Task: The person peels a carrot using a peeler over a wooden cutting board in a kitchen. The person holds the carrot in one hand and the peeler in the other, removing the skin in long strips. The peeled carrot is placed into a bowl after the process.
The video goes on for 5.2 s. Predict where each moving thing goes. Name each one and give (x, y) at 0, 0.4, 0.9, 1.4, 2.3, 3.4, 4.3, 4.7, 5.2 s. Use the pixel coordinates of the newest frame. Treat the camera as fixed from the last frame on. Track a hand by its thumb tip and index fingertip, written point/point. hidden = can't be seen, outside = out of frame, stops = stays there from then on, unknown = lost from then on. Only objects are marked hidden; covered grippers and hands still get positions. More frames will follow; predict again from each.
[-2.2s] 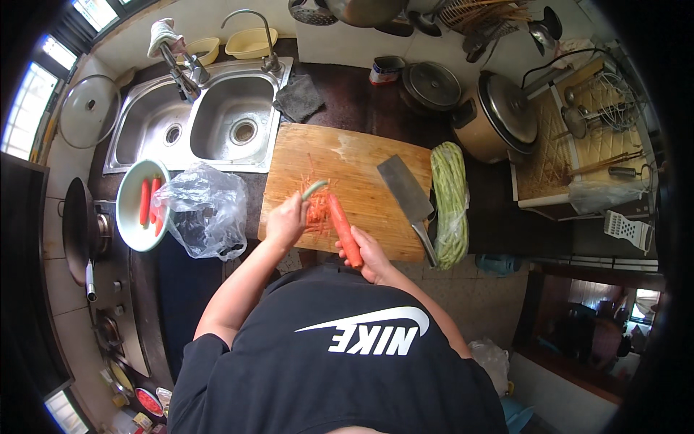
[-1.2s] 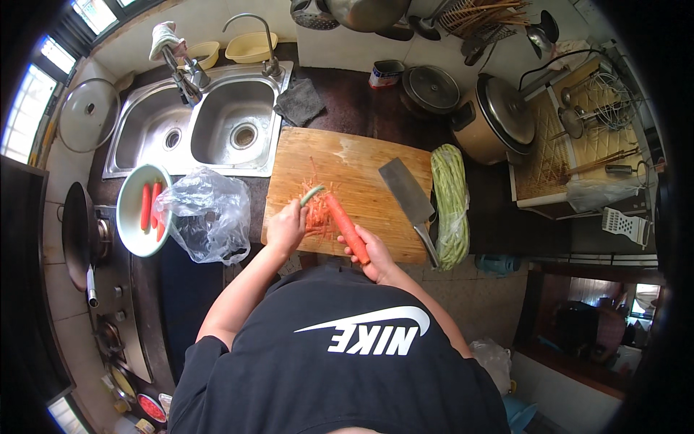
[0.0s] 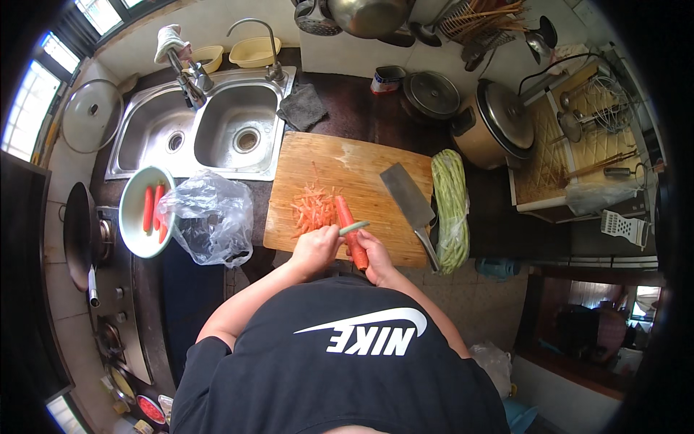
pale green peeler: (347, 229) (330, 212) (318, 209) (329, 211) (316, 204) (320, 198) (331, 210) (318, 201) (356, 238)
left hand: (343, 241)/(334, 238) (325, 221)/(317, 219) (316, 220)/(308, 221) (323, 221)/(315, 220) (326, 218)/(315, 202) (330, 209)/(325, 205) (325, 219)/(317, 218) (319, 213)/(312, 215) (347, 248)/(338, 243)
right hand: (358, 234)/(350, 225) (356, 237)/(345, 231) (355, 239)/(346, 229) (354, 243)/(345, 230) (352, 244)/(347, 232) (349, 250)/(344, 229) (356, 242)/(348, 227) (357, 242)/(350, 226) (350, 250)/(347, 229)

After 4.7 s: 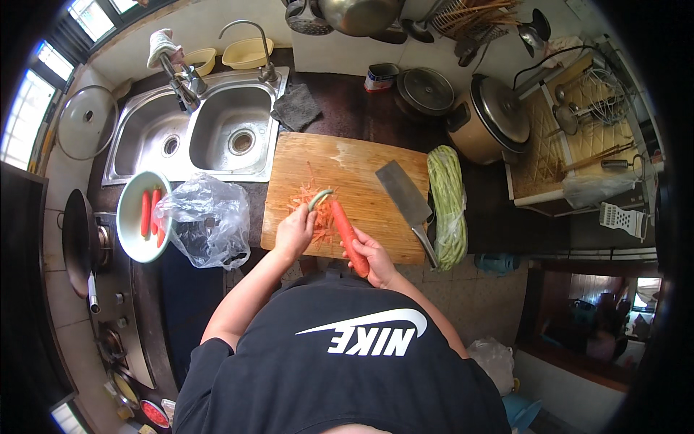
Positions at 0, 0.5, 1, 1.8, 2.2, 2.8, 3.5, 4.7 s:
pale green peeler: (314, 201) (353, 237) (310, 204) (317, 204) (345, 229) (319, 197) (351, 233) (313, 203)
left hand: (315, 213)/(308, 215) (344, 247)/(335, 242) (308, 214)/(298, 215) (321, 219)/(312, 215) (335, 238)/(327, 235) (331, 209)/(323, 205) (342, 244)/(333, 241) (316, 219)/(307, 209)
right hand: (354, 241)/(346, 225) (347, 249)/(343, 229) (348, 251)/(342, 232) (356, 236)/(346, 227) (351, 240)/(344, 225) (349, 240)/(346, 221) (349, 244)/(346, 224) (346, 253)/(349, 223)

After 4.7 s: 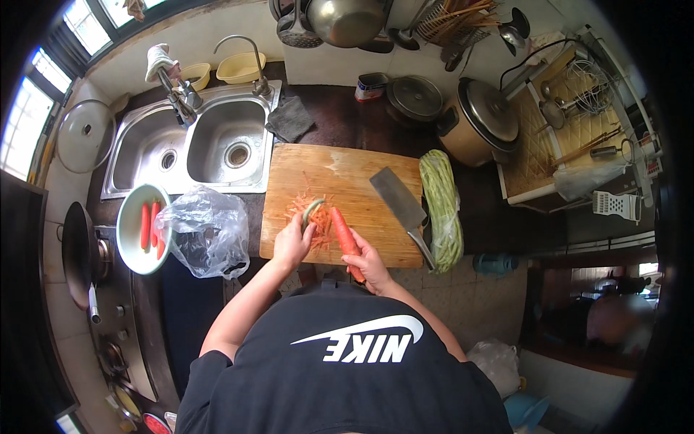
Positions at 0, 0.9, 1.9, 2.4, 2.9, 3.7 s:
pale green peeler: (309, 212) (299, 211) (289, 204) (333, 234) (301, 210) (304, 214)
left hand: (313, 227)/(303, 218) (304, 222)/(294, 216) (308, 216)/(302, 214) (331, 248)/(322, 244) (300, 221)/(291, 223) (303, 224)/(293, 225)

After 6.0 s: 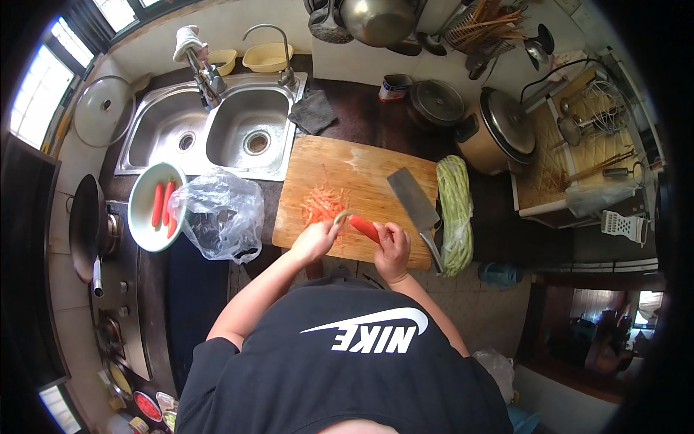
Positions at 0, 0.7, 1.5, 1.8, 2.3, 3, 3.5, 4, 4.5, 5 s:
large orange carrot: (370, 231) (375, 236) (365, 240) (364, 239) (346, 231) (355, 220) (353, 225) (350, 229) (352, 224) (353, 222)
pale green peeler: (338, 219) (336, 193) (349, 206) (317, 208) (327, 228) (332, 210) (333, 200) (326, 193) (316, 195) (341, 208)
left hand: (336, 224)/(332, 231) (337, 206)/(332, 210) (343, 220)/(333, 220) (318, 219)/(312, 222) (335, 209)/(350, 223) (329, 221)/(321, 221) (329, 209)/(320, 209) (338, 206)/(331, 200) (326, 211)/(317, 207) (336, 220)/(328, 218)
right hand: (381, 240)/(374, 224) (380, 236)/(366, 224) (368, 236)/(353, 233) (366, 239)/(352, 231) (349, 244)/(343, 235) (348, 235)/(346, 213) (351, 242)/(345, 221) (349, 250)/(348, 221) (349, 242)/(351, 217) (351, 239)/(349, 214)

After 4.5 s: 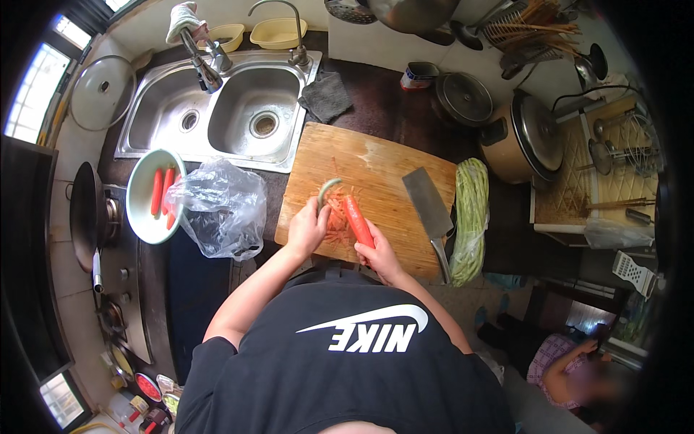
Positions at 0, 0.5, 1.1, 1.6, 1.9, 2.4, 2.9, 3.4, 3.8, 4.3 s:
pale green peeler: (323, 193) (349, 209) (338, 201) (357, 222) (323, 194) (322, 185) (369, 235) (320, 191) (317, 183) (358, 219)
left hand: (333, 211)/(324, 205) (344, 222)/(335, 220) (334, 216)/(327, 215) (347, 232)/(339, 229) (320, 205)/(311, 205) (336, 201)/(331, 200) (357, 244)/(350, 240) (319, 201)/(309, 204) (337, 197)/(331, 195) (354, 232)/(345, 227)
right hand: (355, 247)/(360, 218) (358, 245)/(357, 215) (363, 246)/(363, 216) (362, 248)/(357, 230) (364, 253)/(356, 229) (359, 241)/(354, 224) (362, 250)/(357, 222) (369, 255)/(359, 226) (362, 246)/(355, 219) (365, 240)/(358, 223)

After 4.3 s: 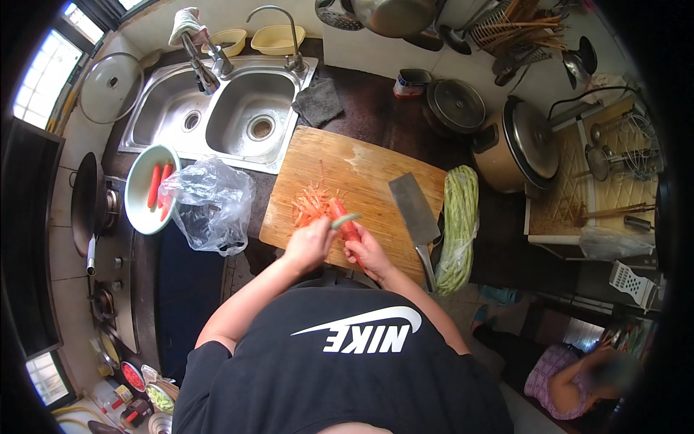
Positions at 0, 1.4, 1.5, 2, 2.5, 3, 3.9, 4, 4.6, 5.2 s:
large orange carrot: (349, 232) (350, 219) (351, 217) (351, 230) (357, 234) (344, 231) (345, 231) (347, 230) (344, 235) (346, 238)
pale green peeler: (340, 221) (319, 201) (344, 225) (330, 202) (312, 203) (341, 225) (306, 196) (304, 194) (331, 212) (326, 205)
left hand: (336, 233)/(327, 229) (318, 217)/(317, 209) (335, 236)/(333, 231) (324, 216)/(317, 213) (311, 216)/(302, 213) (331, 235)/(322, 232) (313, 205)/(307, 199) (312, 207)/(306, 200) (321, 221)/(314, 217) (321, 221)/(319, 215)
right hand: (347, 243)/(342, 225) (345, 248)/(353, 205) (343, 248)/(352, 204) (347, 258)/(348, 212) (353, 252)/(351, 228) (340, 252)/(337, 227) (338, 255)/(344, 221) (339, 254)/(345, 220) (338, 256)/(337, 235) (341, 249)/(339, 235)

